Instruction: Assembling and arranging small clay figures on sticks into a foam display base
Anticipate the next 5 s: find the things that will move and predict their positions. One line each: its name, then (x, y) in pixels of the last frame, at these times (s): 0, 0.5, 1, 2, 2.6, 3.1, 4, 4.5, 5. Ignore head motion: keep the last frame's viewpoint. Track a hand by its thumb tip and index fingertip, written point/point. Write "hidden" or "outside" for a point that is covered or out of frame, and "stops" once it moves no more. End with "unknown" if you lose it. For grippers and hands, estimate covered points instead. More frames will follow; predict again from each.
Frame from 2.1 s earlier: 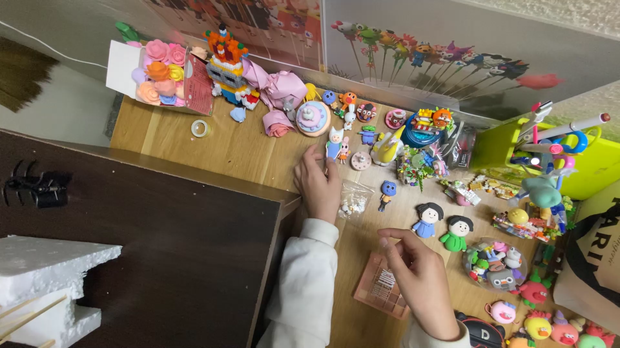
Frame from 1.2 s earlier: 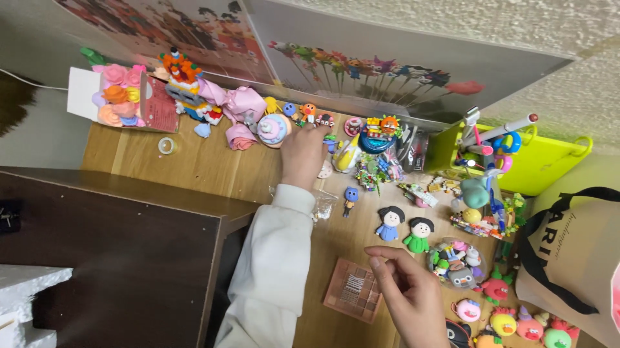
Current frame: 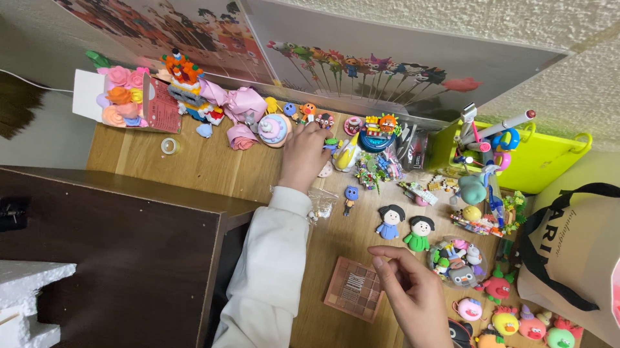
purple clay figure with green hat: (331, 145) (326, 138) (336, 132) (341, 129) (333, 133) stops
left hand: (325, 150)/(331, 134) (320, 142)/(324, 131) (331, 138)/(334, 126) (326, 136)/(333, 120) (306, 205)/(298, 190) (292, 236)/(285, 218) (285, 235)/(283, 218) (287, 231)/(285, 215) (284, 230)/(285, 216)
right hand: (378, 261)/(368, 255) (377, 261)/(368, 254) (376, 261)/(367, 254) (377, 264)/(369, 256) (331, 159)/(333, 163) (301, 107)/(286, 99) (301, 106)/(299, 112) (272, 105)/(285, 104) (276, 101)/(281, 104)

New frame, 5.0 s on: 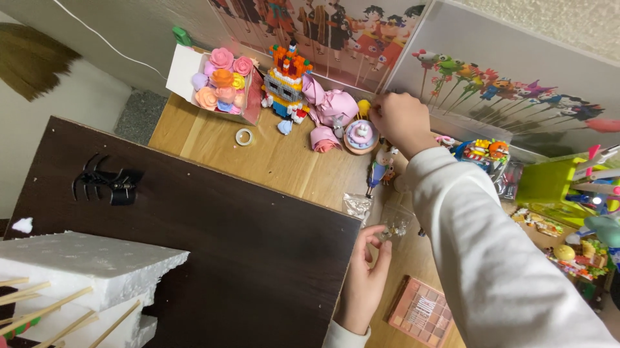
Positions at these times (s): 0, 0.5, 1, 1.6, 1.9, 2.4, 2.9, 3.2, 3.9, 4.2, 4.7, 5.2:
yellow clay dog figure: (363, 107) (376, 99) (474, 260) (488, 271) (467, 244) (476, 262) (458, 262) (454, 262) (370, 100) (367, 109) (371, 110) (374, 107)
left hand: (389, 245)/(387, 230) (401, 236)/(398, 223) (464, 253)/(477, 226) (517, 298)/(504, 262) (477, 264)/(466, 233) (479, 276)/(478, 249) (463, 273)/(456, 247) (457, 274)/(450, 246) (393, 274)/(402, 261) (379, 276)/(392, 264) (379, 271)/(392, 263) (386, 271)/(398, 263)
right hand: (375, 110)/(376, 114) (391, 107)/(393, 108) (479, 265)/(456, 264) (467, 272)/(451, 272) (506, 274)/(484, 263) (503, 255)/(484, 249) (475, 259)/(462, 254) (471, 265)/(453, 261) (377, 104)/(382, 97) (372, 107)/(374, 101) (377, 108)/(379, 101) (399, 109)/(401, 117)

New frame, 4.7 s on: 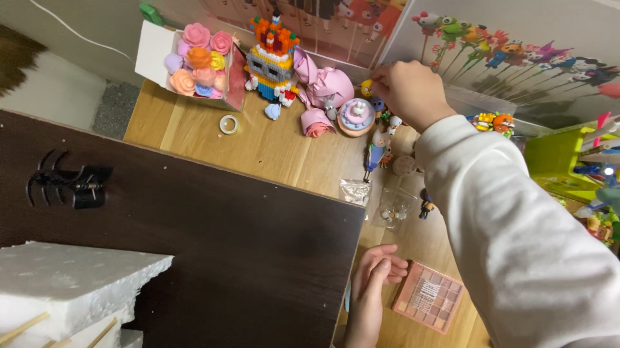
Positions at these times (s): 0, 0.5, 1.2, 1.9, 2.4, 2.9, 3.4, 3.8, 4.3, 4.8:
yellow clay dog figure: (367, 88) (369, 84) (355, 87) (352, 84) (392, 116) (383, 179) (352, 148) (356, 148) (359, 145) (353, 145)
pink clay rabbit in orange dress: (387, 158) (387, 158) (387, 158) (387, 158) (387, 158) (387, 158) (387, 158) (387, 158) (387, 158) (390, 123)
left hand: (386, 260)/(398, 250) (393, 260)/(405, 250) (391, 255)/(397, 246) (384, 247)/(392, 238) (389, 222)/(392, 211) (390, 184)/(395, 176) (361, 156)/(348, 142) (364, 158)/(348, 142) (387, 161)/(370, 153) (375, 162)/(364, 152)
right hand: (374, 85)/(376, 78) (397, 85)/(400, 94) (368, 92)/(376, 95) (362, 92)/(367, 103) (416, 128)/(412, 140) (413, 214)/(399, 209) (424, 268)/(410, 265) (433, 260)/(418, 257) (410, 192)/(407, 183) (383, 145)/(389, 145)

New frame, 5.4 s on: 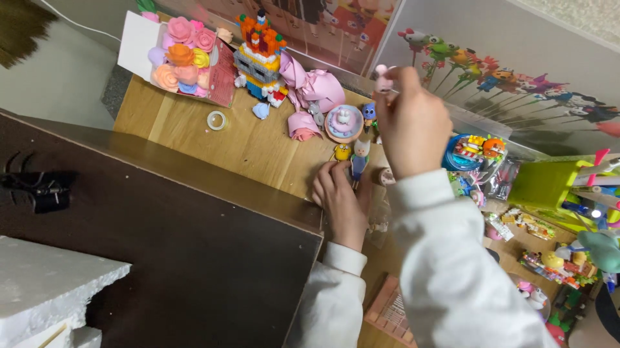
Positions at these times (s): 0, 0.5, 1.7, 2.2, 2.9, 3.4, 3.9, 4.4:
pink clay rabbit in orange dress: (384, 81) (363, 92) (371, 97) (366, 100) (365, 102) (365, 102) (373, 101) (362, 98)
left hand: (365, 176)/(349, 166) (363, 186)/(346, 169) (362, 191)/(350, 177) (358, 191)/(347, 176) (358, 193)/(349, 178) (367, 200)/(359, 185) (372, 109)/(370, 94) (372, 104)/(357, 103)
right hand: (382, 96)/(391, 81) (359, 105)/(370, 93) (368, 104)/(377, 114) (371, 99)/(377, 113) (375, 109)/(380, 106) (452, 238)/(456, 230) outside/(484, 337) (502, 344)/(503, 336)

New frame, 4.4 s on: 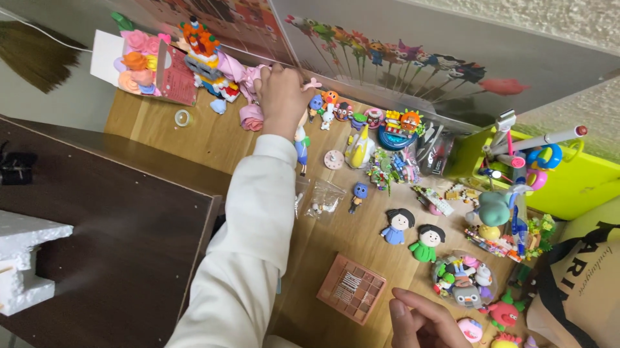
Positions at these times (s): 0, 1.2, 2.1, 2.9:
left hand: (313, 90)/(299, 89) (308, 92)/(301, 87) (297, 85)/(297, 89) (303, 86)/(300, 86)
right hand: (396, 299)/(398, 291) (387, 298)/(386, 288) (380, 295)/(377, 286) (377, 297)/(373, 287)

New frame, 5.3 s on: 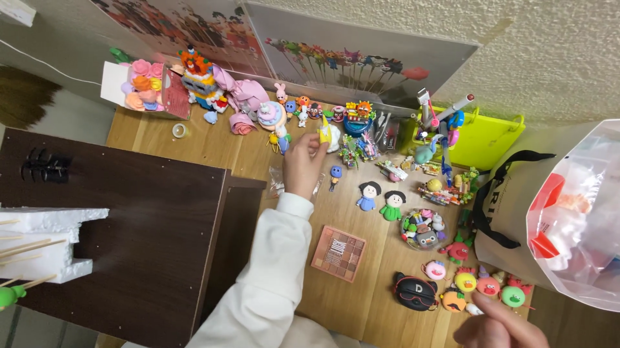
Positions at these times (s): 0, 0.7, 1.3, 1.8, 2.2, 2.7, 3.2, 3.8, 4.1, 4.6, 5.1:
small round pink clay cake: (312, 150) (312, 150) (311, 150) (304, 144) (305, 135) stops
blue-headed clay figure in dark trousers: (334, 177) (334, 177) (334, 177) (334, 177) (334, 177) (334, 177) (331, 174) (329, 164) (329, 159) (320, 152) hidden
left hand: (326, 143)/(321, 138) (330, 159)/(317, 146) (310, 160)/(292, 136) (305, 154)/(288, 132) (304, 146)/(292, 125) (304, 149)/(290, 126) (303, 187)/(284, 165) (290, 199)/(277, 183) (291, 200)/(281, 185) (294, 201)/(288, 189) (296, 202)/(289, 190)
right hand: (489, 308)/(483, 308) (330, 145)/(336, 143) (329, 146)/(333, 142) (321, 143)/(329, 139) (331, 131)/(334, 124) (331, 134)/(335, 124) (307, 166)/(308, 158) (298, 148)/(307, 143) (306, 158)/(315, 151) (297, 150)/(311, 141) (300, 143)/(310, 133)

